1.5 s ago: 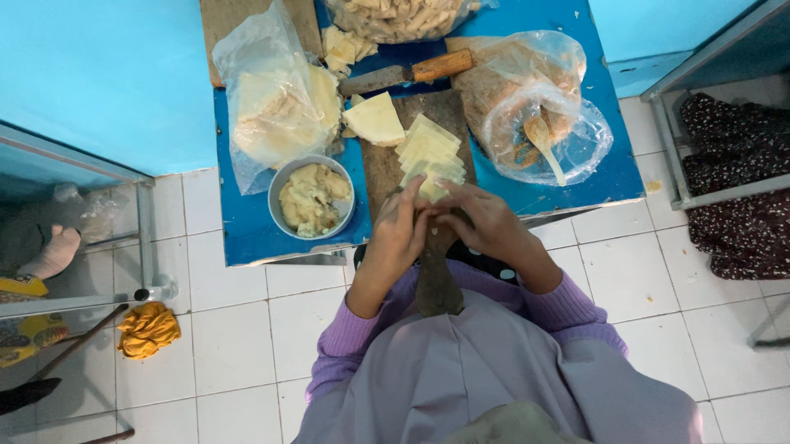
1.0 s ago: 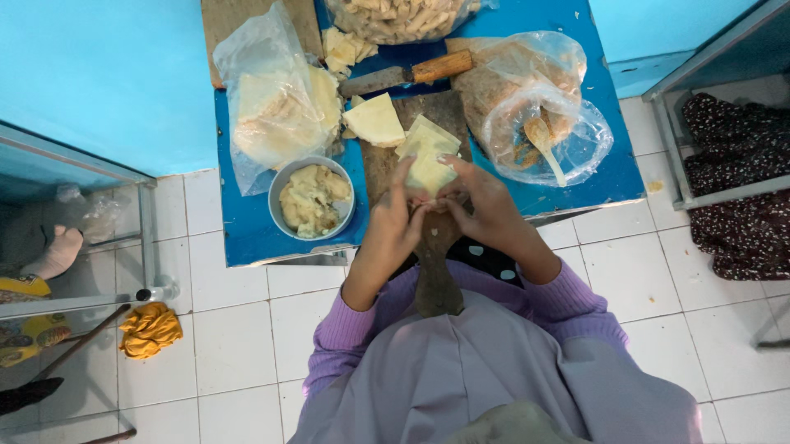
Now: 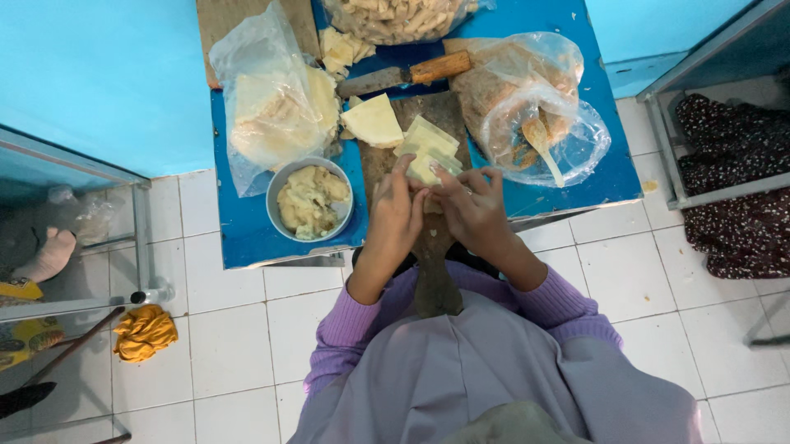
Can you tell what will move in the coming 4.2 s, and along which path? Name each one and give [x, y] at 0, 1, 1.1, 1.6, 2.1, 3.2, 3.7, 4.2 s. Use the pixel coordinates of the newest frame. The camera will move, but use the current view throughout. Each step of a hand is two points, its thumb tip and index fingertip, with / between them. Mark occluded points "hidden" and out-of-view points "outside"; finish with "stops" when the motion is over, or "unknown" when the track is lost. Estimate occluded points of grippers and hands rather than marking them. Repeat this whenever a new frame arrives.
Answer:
small cream plastic spoon: [543, 149] [543, 149] [543, 149] [543, 149] [543, 149] [536, 147] [555, 151] [461, 181]
thin pale yellow pastry wrapper: [425, 174] [452, 171] [443, 179] [457, 180] hidden hidden hidden hidden
left hand: [423, 192]/[410, 154] [433, 191]/[408, 149] [440, 195]/[409, 151] [441, 213]/[381, 149] [427, 201]/[398, 164] [417, 193]/[407, 172] [412, 191]/[399, 166] [413, 199]/[395, 169]
right hand: [439, 194]/[435, 165] [456, 171]/[477, 123] [452, 181]/[468, 129] [459, 189]/[441, 115] outside [548, 147]/[564, 130] [591, 153]/[615, 141] [487, 179]/[508, 166]

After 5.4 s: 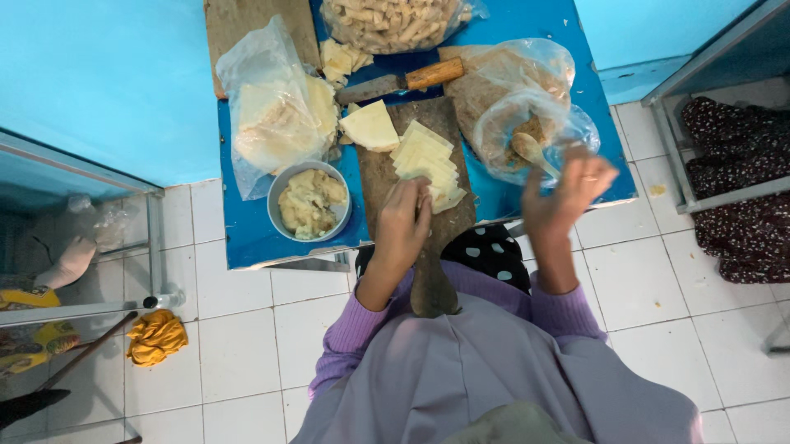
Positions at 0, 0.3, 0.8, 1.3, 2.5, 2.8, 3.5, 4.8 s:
thin pale yellow pastry wrapper: [441, 195] [439, 195] [430, 190] [431, 191] [429, 185] [427, 179] [417, 164] hidden
left hand: [428, 197]/[426, 182] [428, 200]/[430, 189] [426, 202]/[426, 184] [431, 218]/[428, 197] [424, 196]/[423, 190] [420, 189]/[421, 186] [413, 177]/[411, 162] [424, 191]/[396, 158]
right hand: [539, 164]/[559, 149] [458, 197]/[465, 162] [437, 203]/[440, 172] [441, 203]/[439, 171] [440, 188]/[430, 160] [435, 186]/[429, 161] [430, 184]/[422, 162] unknown

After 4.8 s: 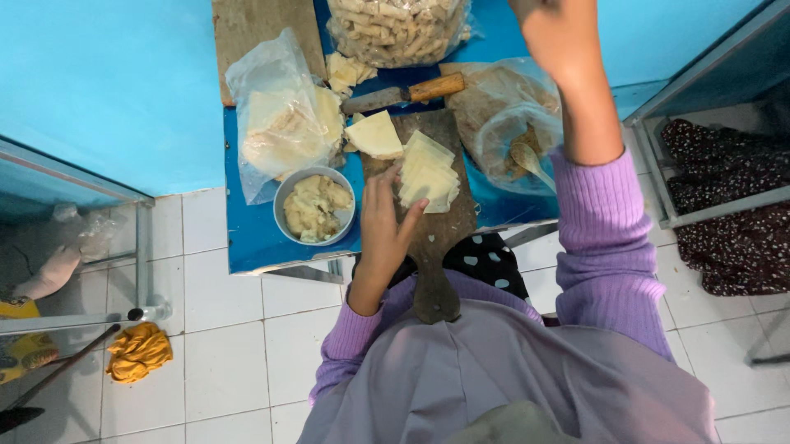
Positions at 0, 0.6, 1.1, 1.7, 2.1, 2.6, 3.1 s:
small cream plastic spoon: [533, 166] [538, 179] [537, 181] [530, 173] [534, 172] [454, 192] [477, 180]
left hand: [425, 199]/[398, 166] [416, 204]/[398, 197] [413, 199]/[404, 190] [411, 200]/[403, 181] [410, 201]/[401, 180] [413, 198]/[402, 180] [416, 197]/[411, 183]

